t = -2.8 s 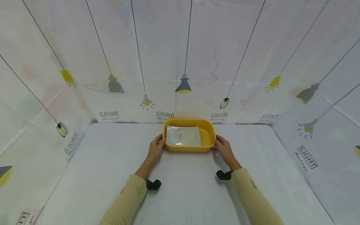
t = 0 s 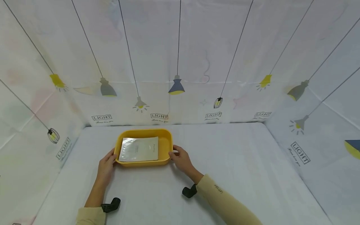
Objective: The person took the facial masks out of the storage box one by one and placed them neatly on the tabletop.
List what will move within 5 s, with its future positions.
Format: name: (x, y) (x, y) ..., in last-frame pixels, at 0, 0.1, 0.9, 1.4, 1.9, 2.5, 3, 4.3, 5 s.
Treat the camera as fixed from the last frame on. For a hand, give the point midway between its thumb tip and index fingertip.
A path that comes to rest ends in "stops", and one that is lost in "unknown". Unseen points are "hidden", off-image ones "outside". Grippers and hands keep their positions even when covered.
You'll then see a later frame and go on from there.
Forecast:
pale green facial mask packet: (139, 149) (138, 149) (138, 149) (138, 149) (138, 149) (138, 149) (137, 148) (148, 142) (177, 130)
right hand: (175, 148) (174, 148) (174, 148) (178, 146) (173, 139) (160, 150) (158, 148) (167, 138) (195, 129)

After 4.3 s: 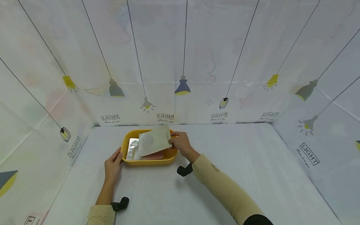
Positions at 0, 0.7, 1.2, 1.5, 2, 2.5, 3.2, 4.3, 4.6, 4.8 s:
pale green facial mask packet: (155, 141) (183, 130) (194, 130) (198, 132) (195, 138) stops
pink and silver facial mask packet: (138, 151) (138, 151) (138, 151) (138, 151) (138, 151) (138, 151) (138, 151) (138, 151) (145, 148) (144, 148)
right hand: (173, 138) (201, 129) (212, 130) (215, 132) (212, 137) (215, 138) (203, 132) (167, 140) (165, 147) (165, 148)

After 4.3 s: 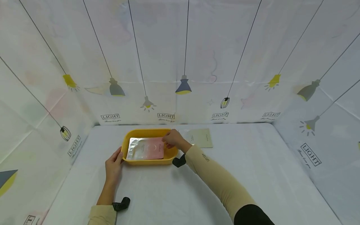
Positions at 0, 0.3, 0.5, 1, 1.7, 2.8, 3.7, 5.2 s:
pink and silver facial mask packet: (146, 148) (146, 149) (145, 148) (144, 146) (144, 145) (153, 141) (164, 134) (215, 130)
right hand: (168, 140) (165, 147) (165, 148) (164, 143) (164, 142) (170, 137) (182, 130) (233, 128)

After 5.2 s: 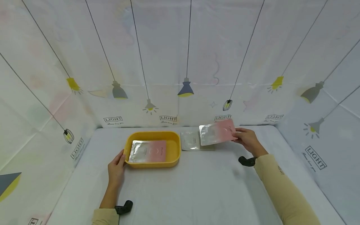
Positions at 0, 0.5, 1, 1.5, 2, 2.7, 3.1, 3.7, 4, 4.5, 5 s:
pink and silver facial mask packet: (218, 133) (226, 135) (230, 136) (232, 137) (231, 139) stops
right hand: (236, 131) (244, 133) (248, 135) (250, 136) (250, 139) (251, 142) (253, 142) (242, 135) (231, 132) (209, 133) (191, 133)

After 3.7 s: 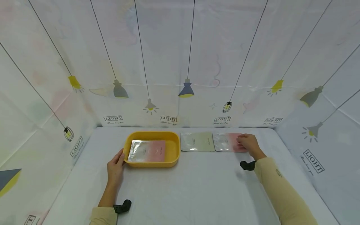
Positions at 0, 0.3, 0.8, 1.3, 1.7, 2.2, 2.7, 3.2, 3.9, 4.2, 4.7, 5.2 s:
pink and silver facial mask packet: (147, 151) (147, 151) (147, 151) (147, 151) (147, 151) (147, 151) (147, 151) (146, 150) (145, 149) (147, 147) (151, 146) (155, 144)
right hand: (241, 137) (230, 134) (208, 134) (190, 134) (178, 136) (169, 145) (167, 152) (166, 149) (164, 146) (165, 144) (168, 141) (172, 139)

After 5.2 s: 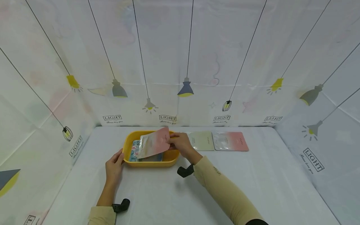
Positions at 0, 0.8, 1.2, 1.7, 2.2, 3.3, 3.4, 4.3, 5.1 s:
pink and silver facial mask packet: (154, 143) (170, 141) (180, 142) (196, 144) (203, 151) (200, 162) stops
right hand: (172, 138) (189, 136) (198, 137) (212, 138) (219, 144) (219, 161) (219, 161) (220, 160) (206, 146)

